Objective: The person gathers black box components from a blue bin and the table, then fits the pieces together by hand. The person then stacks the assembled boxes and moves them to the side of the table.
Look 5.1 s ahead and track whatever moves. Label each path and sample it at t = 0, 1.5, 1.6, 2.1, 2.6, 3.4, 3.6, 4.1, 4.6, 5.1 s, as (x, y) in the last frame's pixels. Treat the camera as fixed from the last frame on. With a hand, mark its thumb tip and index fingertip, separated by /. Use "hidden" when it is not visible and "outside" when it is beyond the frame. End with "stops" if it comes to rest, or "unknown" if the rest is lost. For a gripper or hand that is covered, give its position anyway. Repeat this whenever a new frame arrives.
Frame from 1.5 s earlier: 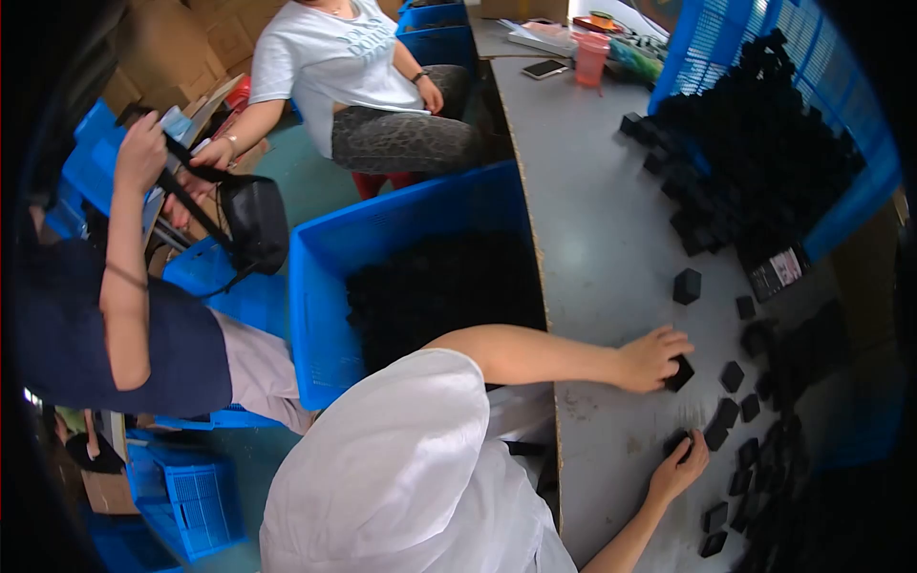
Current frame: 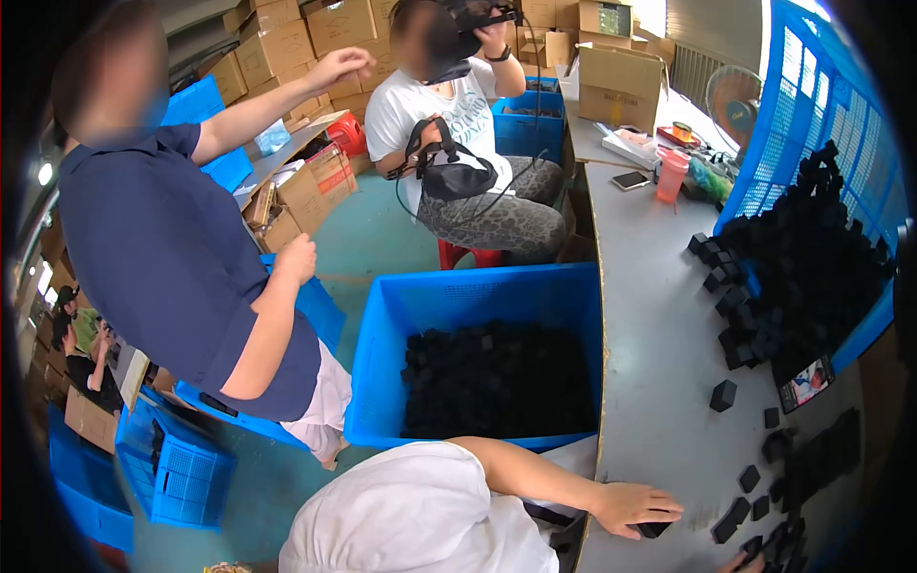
black foam square: hidden hidden hidden hidden (671, 516) (695, 536) (690, 550) outside hidden hidden
left hand: (638, 537)/(683, 514) (644, 525)/(662, 528) (646, 525)/(657, 526) (646, 524)/(686, 501) (645, 524)/(688, 500) (643, 527)/(687, 506) (644, 526)/(686, 507) (644, 523)/(682, 502) (640, 529)/(679, 511) (637, 532)/(677, 515)
right hand: (749, 550)/(767, 557) (681, 547)/(707, 534) (683, 545)/(709, 532) (681, 542)/(706, 529) (663, 528)/(684, 514) (690, 544)/(699, 527) (700, 564)/(695, 541) outside unknown

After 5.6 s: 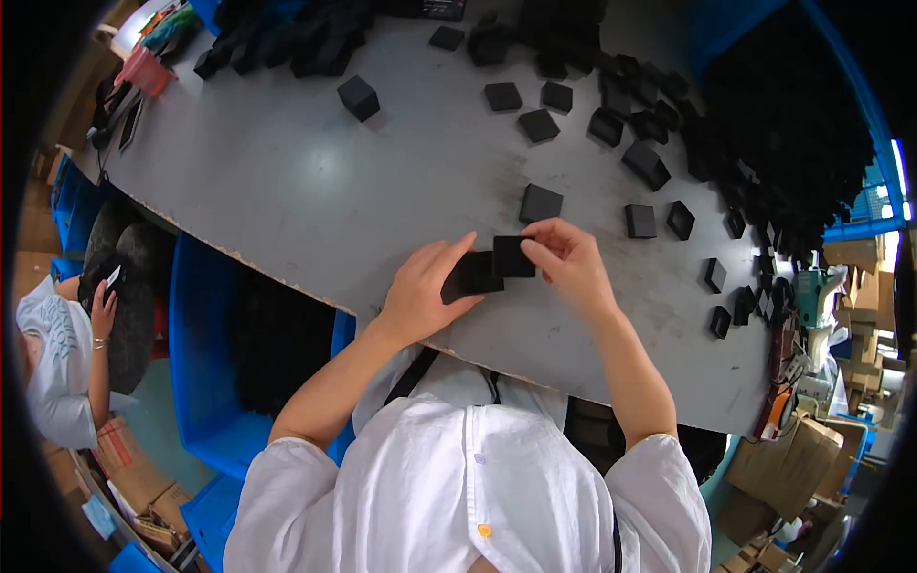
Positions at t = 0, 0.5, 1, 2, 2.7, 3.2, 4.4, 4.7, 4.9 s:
black foam square: (513, 256) (482, 269) (481, 268) (482, 273) (568, 205) (607, 194) hidden hidden hidden
left hand: (475, 294)/(476, 232) (479, 299)/(480, 234) (484, 303)/(470, 223) (479, 294)/(477, 226) (482, 295)/(477, 224) (483, 300)/(477, 225) (675, 469)/(709, 424) (776, 511)/(817, 452) (816, 432)/(835, 378)
right hand: (529, 243)/(528, 236) (512, 244)/(519, 239) (547, 234)/(545, 196) (485, 294)/(492, 279) (556, 239)/(573, 177) (581, 243)/(612, 171) (672, 453)/(663, 434) (779, 448)/(777, 418) (780, 428)/(795, 378)

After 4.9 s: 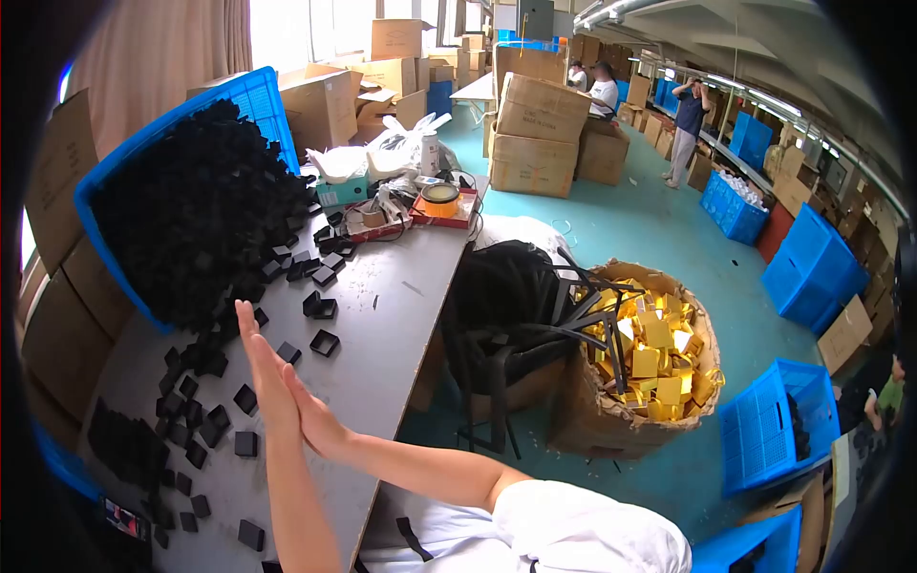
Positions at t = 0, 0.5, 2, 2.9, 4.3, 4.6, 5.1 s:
black box base: hidden hidden (281, 572) (281, 572) (301, 554) (307, 544) (313, 548)
black box lid: (251, 534) (251, 534) (251, 534) (257, 538) (251, 518) (251, 518) (264, 515)
black foam square: (192, 524) (192, 524) (192, 524) (192, 524) (296, 546) hidden hidden
left hand: (259, 341)/(244, 302) (185, 366)/(197, 359) (187, 467)/(173, 448) outside/(241, 565) (314, 557)/(271, 541) (317, 553)/(274, 534) (317, 557)/(288, 533)
right hand: (296, 360)/(274, 337) (344, 299)/(335, 307) (242, 366)/(243, 357) (270, 543)/(243, 534) (290, 547)/(279, 538) (269, 512)/(257, 506) (281, 516)/(255, 514)

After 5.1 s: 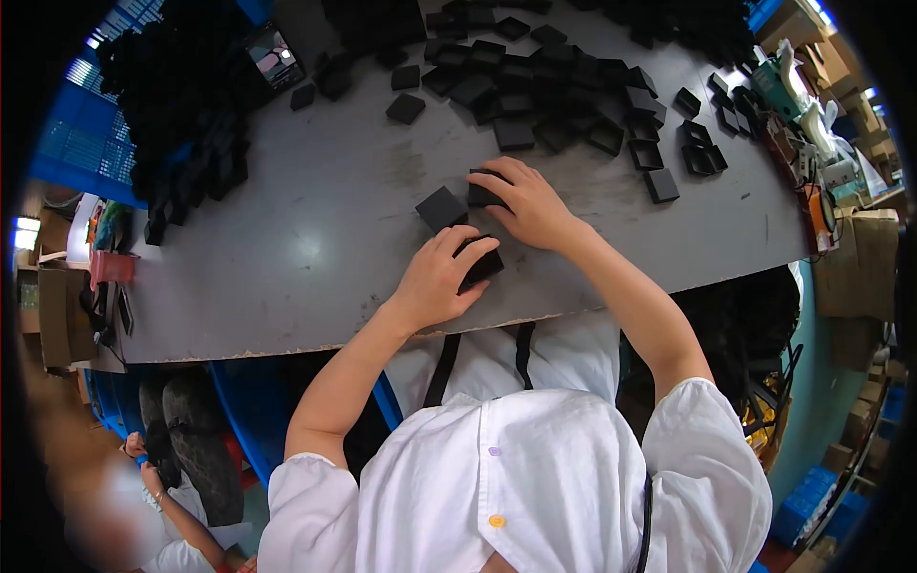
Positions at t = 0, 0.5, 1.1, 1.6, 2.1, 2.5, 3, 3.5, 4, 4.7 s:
black box base: (480, 262) (476, 259) (468, 264) (491, 265) (267, 398) hidden hidden hidden hidden hidden
black box lid: (486, 188) (491, 189) (489, 253) (492, 252) (266, 398) hidden hidden hidden hidden hidden
black box base: (441, 209) (441, 209) (441, 209) (441, 209) (428, 206) (410, 248) (401, 251) (400, 264) (418, 265) (417, 256)
black foam square: (405, 109) (405, 109) (405, 109) (405, 109) (405, 109) (404, 127) (416, 134) (404, 250) hidden hidden
black box lid: hidden hidden hidden hidden hidden hidden hidden hidden (498, 130) (476, 170)
left hand: (485, 283)/(502, 238) (481, 287)/(503, 260) (484, 279)/(460, 211) (485, 278)/(472, 221) (417, 291)/(371, 217) (401, 283)/(366, 237) (399, 284)/(365, 248) (400, 288)/(355, 238) (426, 272)/(400, 218) (427, 270)/(432, 225)
right hand: (498, 208)/(478, 177) (505, 212)/(487, 179) (506, 275)/(478, 260) (506, 275)/(474, 262) (426, 222)/(408, 188) (380, 133)/(371, 109) (411, 142)/(392, 119) (393, 252)/(395, 241) (486, 134)/(496, 109) (476, 180)/(458, 147)

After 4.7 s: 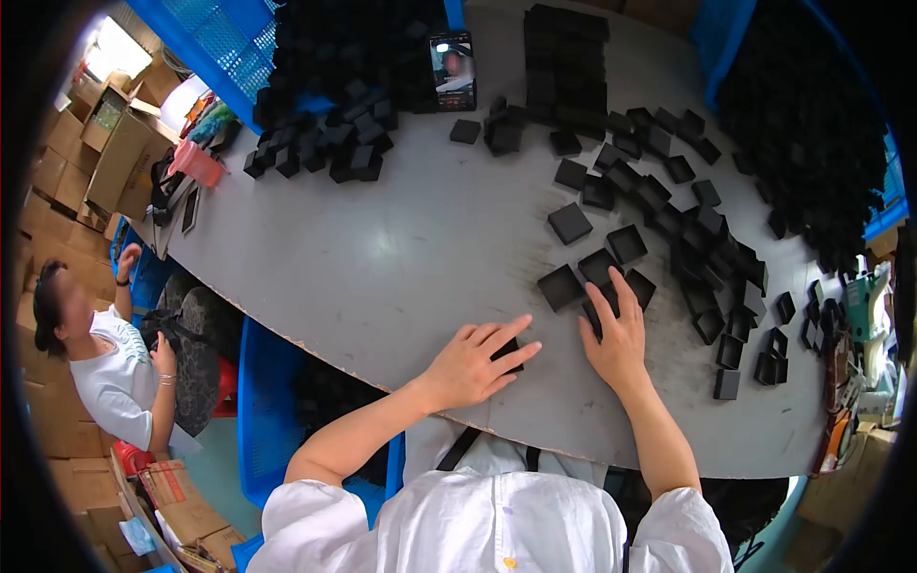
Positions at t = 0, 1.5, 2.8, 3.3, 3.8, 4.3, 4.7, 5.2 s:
black box base: (506, 352) (501, 376) hidden hidden hidden hidden hidden hidden
black box lid: (599, 314) (521, 364) hidden hidden hidden hidden hidden hidden
stack of black foam squares: hidden hidden (591, 87) (634, 137) (616, 140) (609, 148) (619, 155) (717, 240)
left hand: (513, 377)/(540, 348) (512, 379)/(518, 333) (454, 310)/(448, 274) (587, 148)/(650, 100) (576, 149)/(641, 102) (579, 153)/(641, 105) (571, 159)/(635, 105) (576, 157)/(654, 94)
right hand: (593, 321)/(595, 286) (520, 388)/(506, 366) (600, 112)/(589, 67) (631, 188)/(634, 135) (602, 192)/(623, 127) (605, 193)/(627, 136) (617, 204)/(652, 155) (694, 276)/(752, 247)

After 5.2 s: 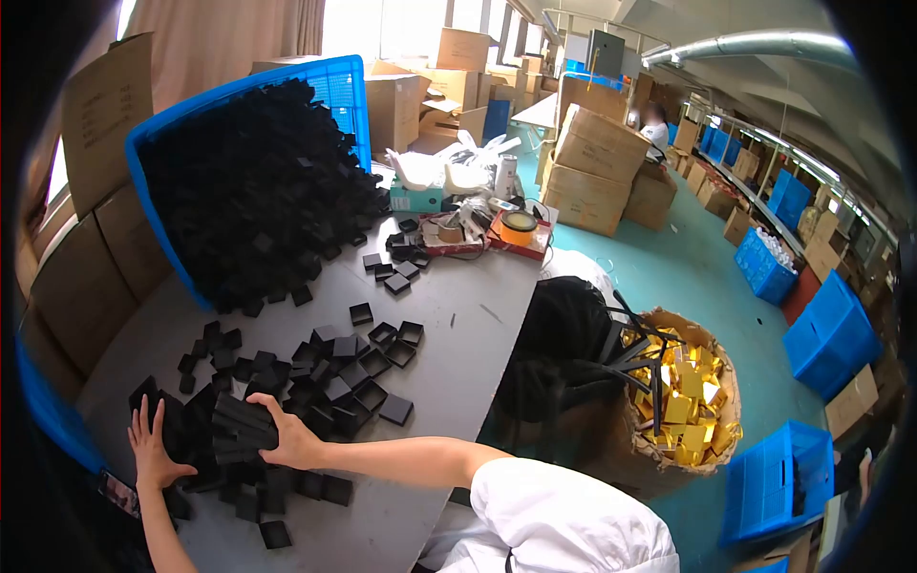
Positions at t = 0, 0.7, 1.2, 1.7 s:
stack of black foam squares: (244, 427) (334, 517) (334, 513) (324, 551)
left hand: (193, 480)/(162, 402) (353, 535)/(316, 491) (348, 532)/(324, 499) (339, 561)/(307, 535)
right hand: (267, 452)/(255, 396) (365, 522)/(326, 530) (366, 519)/(327, 482) (322, 508)/(287, 479)

